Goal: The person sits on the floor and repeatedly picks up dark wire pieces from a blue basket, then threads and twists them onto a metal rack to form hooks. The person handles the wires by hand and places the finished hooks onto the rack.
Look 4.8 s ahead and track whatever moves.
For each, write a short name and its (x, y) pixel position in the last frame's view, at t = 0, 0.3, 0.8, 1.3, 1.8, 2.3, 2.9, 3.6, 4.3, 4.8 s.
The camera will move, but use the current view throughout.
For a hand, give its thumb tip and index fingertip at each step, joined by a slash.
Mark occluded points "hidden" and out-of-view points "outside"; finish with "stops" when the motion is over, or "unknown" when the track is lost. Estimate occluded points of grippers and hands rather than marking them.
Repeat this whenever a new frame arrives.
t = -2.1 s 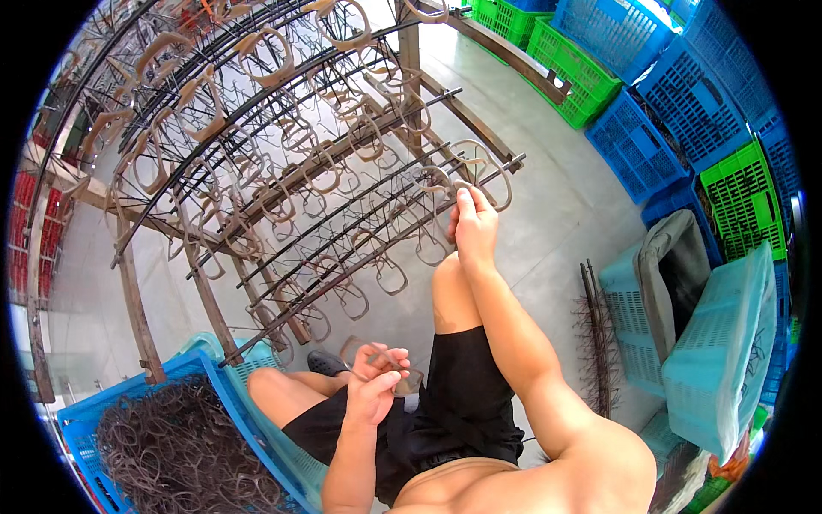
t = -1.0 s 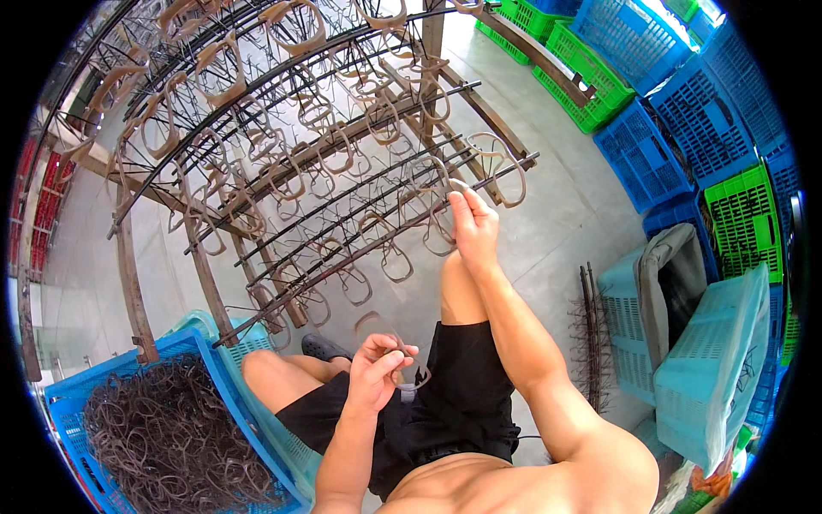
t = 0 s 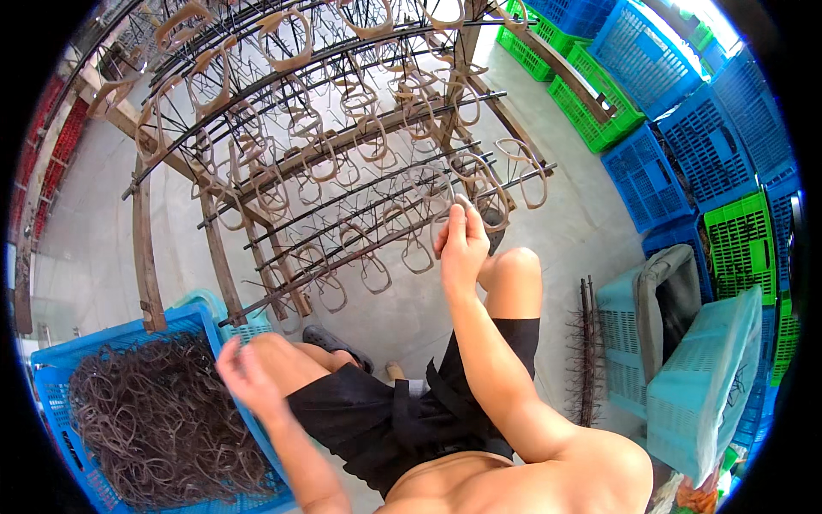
brown eyeglass frame: (443, 199) (432, 205) (424, 209) (419, 205) (428, 215) (432, 215) (426, 209) (420, 212) (434, 213) (434, 213)
left hand: (246, 349)/(234, 341) (216, 384)/(204, 384) (217, 391)/(191, 392) (192, 396)/(191, 394) (201, 399)/(196, 398) (200, 399)/(196, 398) (205, 396)/(201, 394) (208, 394)/(201, 390) (211, 388)/(199, 382) (188, 427)/(188, 421)
right hand: (456, 209)/(448, 212) (451, 205)/(443, 210) (438, 208)/(430, 210) (438, 208)/(432, 209) (452, 214)/(453, 222) (448, 218)/(454, 224) (439, 207)/(437, 195) (432, 212)/(433, 203) (374, 299)/(384, 270) (250, 414)/(235, 394)

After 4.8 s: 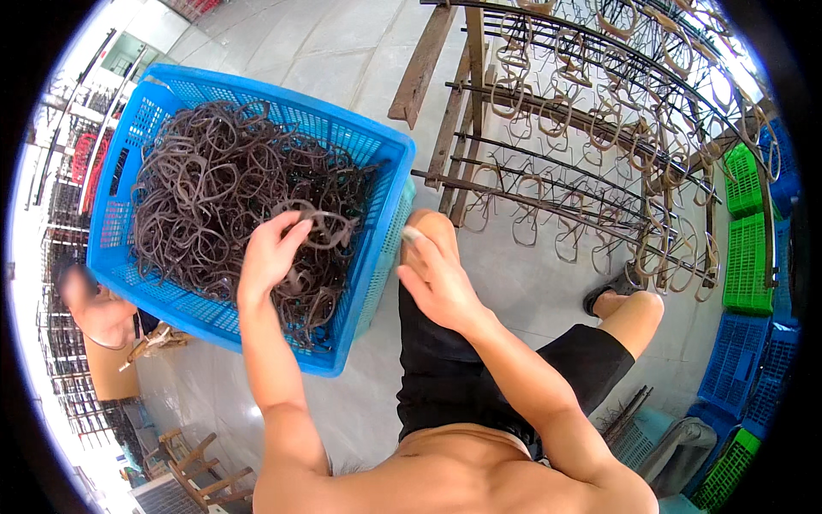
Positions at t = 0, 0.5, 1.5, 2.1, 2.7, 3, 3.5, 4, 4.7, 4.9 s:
brown eyeglass frame: (315, 225) (593, 246) (611, 214) (597, 212) (615, 218) stops
brown eyeglass frame: hidden (461, 258) (491, 268) (507, 270) (533, 271) (571, 229) (572, 205) (571, 205) (565, 203) (559, 199)
brown eyeglass frame: hidden hidden (454, 299) (463, 301) (477, 300) (500, 304) (473, 236) stops
left hand: (306, 225)/(307, 220) (428, 259)/(428, 223) (459, 270)/(455, 244) (465, 256)/(467, 240) (478, 247)/(489, 240) (528, 276)/(534, 269) (481, 190)/(480, 187) (477, 192)/(479, 193) stops
right hand: (406, 262)/(411, 234) (593, 252)/(601, 229) (620, 223)/(609, 220) (605, 217)/(602, 212) (554, 271)/(581, 238) (562, 257)/(567, 238) (581, 212)/(572, 210) (576, 214)/(568, 213) (568, 214)/(566, 204) (556, 212)/(560, 199)

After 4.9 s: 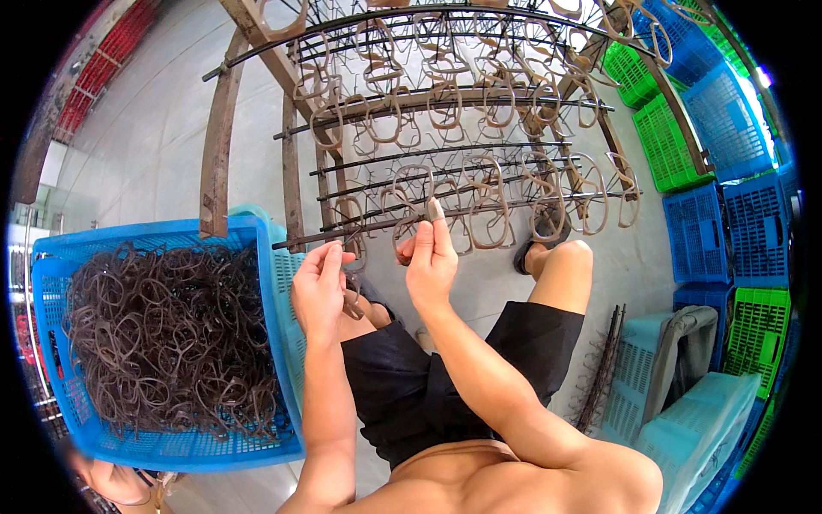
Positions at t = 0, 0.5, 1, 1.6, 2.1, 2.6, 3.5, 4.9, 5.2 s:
black hooked rod: (460, 211) (452, 212) (441, 217) (441, 217) (441, 217) (442, 216) (437, 215) (433, 217) (441, 218)
brown eyeglass frame: (349, 290) (347, 296) (354, 332) (330, 321) (359, 260) (366, 232) (365, 229) stops
left hand: (335, 246)/(341, 244) (336, 247)/(341, 241) (291, 280)/(308, 277) (267, 305)/(277, 289) (326, 316)/(323, 311) (333, 252)/(333, 245) (334, 248)/(342, 245) (337, 246)/(343, 245) (334, 222)/(346, 227)
right hand: (422, 225)/(423, 207) (417, 223)/(421, 206) (410, 288)/(428, 250) (414, 277)/(394, 271) (353, 299)/(362, 254) (385, 241)/(388, 230) (378, 231)/(375, 233) (363, 232)/(368, 219) (369, 230)/(375, 212)

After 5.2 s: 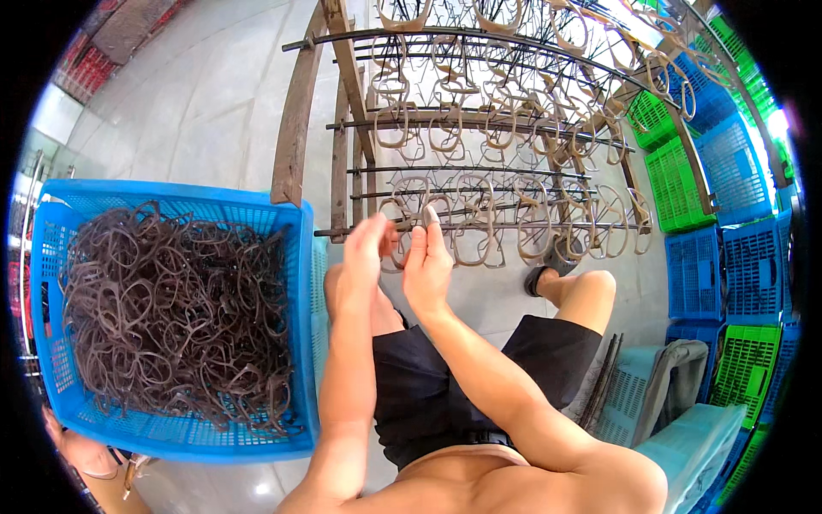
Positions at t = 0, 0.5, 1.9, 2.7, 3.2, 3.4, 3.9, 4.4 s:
black hooked rod: (488, 226) (506, 222) hidden hidden hidden hidden hidden hidden
black hooked rod: hidden hidden hidden hidden (627, 175) (627, 175) (511, 208) (482, 220)
brown eyeglass frame: (411, 222) (397, 213) hidden hidden hidden hidden hidden hidden
left hand: (386, 215)/(394, 222) (385, 182)/(386, 196) unknown
right hand: (421, 228)/(425, 212) (405, 232)/(419, 207) unknown

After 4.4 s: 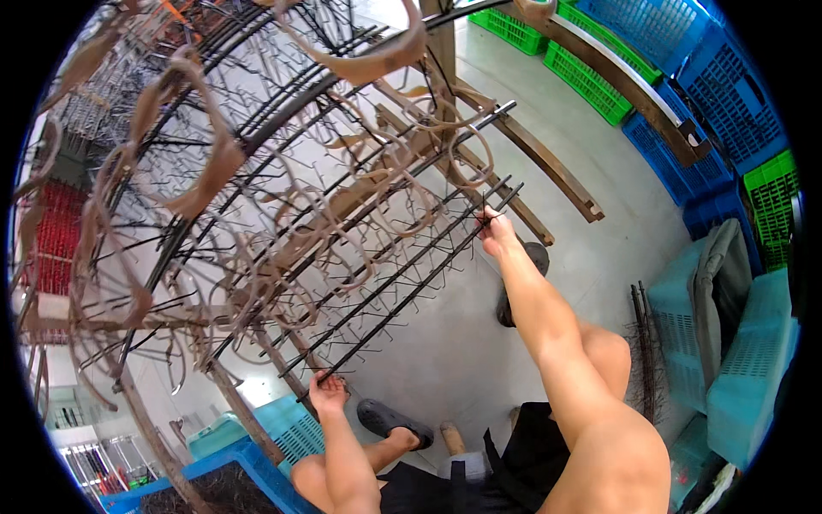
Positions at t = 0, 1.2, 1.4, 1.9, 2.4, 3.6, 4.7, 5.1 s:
black hooked rod: (417, 289) (448, 326) (411, 310) (418, 310) stops
brown eyeglass frame: hidden hidden hidden hidden hidden (561, 216) (573, 234) (572, 244)
brown eyeglass frame: hidden hidden hidden hidden hidden hidden (268, 511) (429, 456)
left hand: (308, 377)/(318, 375) (337, 416)/(341, 411) (297, 410)/(299, 403) (249, 468)/(247, 467) (252, 472)/(245, 468) (231, 479)/(225, 485) (251, 510)/(250, 495) (368, 492)/(345, 454)
right hand: (486, 205)/(482, 210) (585, 179)/(580, 182) (573, 166)/(564, 168) (594, 193)/(585, 203) (377, 462)/(376, 453) (601, 217)/(593, 221) (566, 305)/(597, 280) (433, 452)/(429, 455)

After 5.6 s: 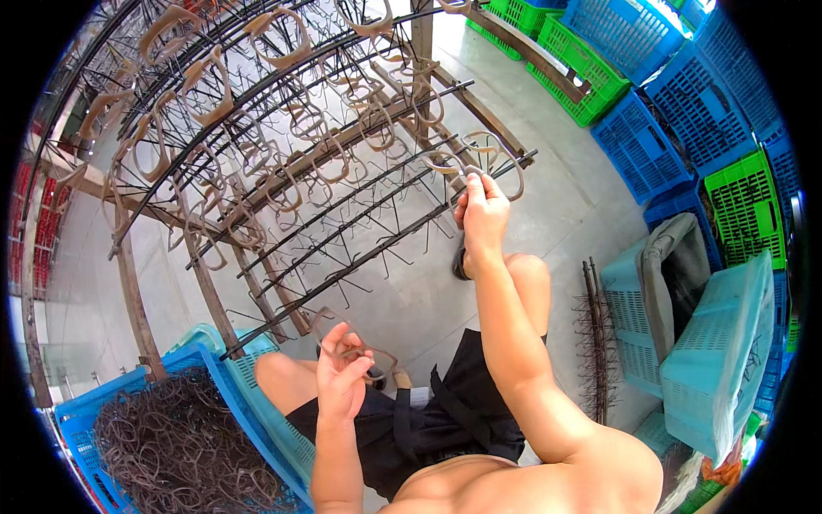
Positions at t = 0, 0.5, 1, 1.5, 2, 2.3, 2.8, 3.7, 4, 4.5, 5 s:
brown eyeglass frame: (453, 184) (447, 195) stops
brown eyeglass frame: (353, 347) (358, 338) (371, 313) (344, 303) (396, 226) (400, 223) (386, 233) (386, 232) (385, 232) (380, 225) (380, 225)
brown eyeglass frame: hidden hidden hidden hidden hidden hidden (188, 422) (280, 348) (299, 335) (313, 323) (372, 274)
brown eyeglass frame: hidden hidden hidden hidden hidden hidden (219, 442) (311, 398) (325, 394) (343, 390) (286, 378)
left hand: (366, 360)/(348, 327) (370, 354)/(355, 327) (379, 332)/(363, 308) (361, 325)/(344, 310) (224, 418)/(214, 429) (225, 414)/(225, 419) (189, 437)/(189, 425) (277, 375)/(280, 361) (295, 363)/(296, 351) (313, 354)/(313, 343) (272, 365)/(256, 348)
right hand: (475, 175)/(465, 181) (452, 189)/(445, 186) (447, 188)/(442, 185) (380, 326)/(375, 300) (423, 215)/(415, 217) (426, 211)/(416, 214) (402, 226)/(394, 225) (400, 223)/(394, 226) (403, 221)/(396, 226) (400, 252)/(411, 227) (375, 264)/(371, 266)

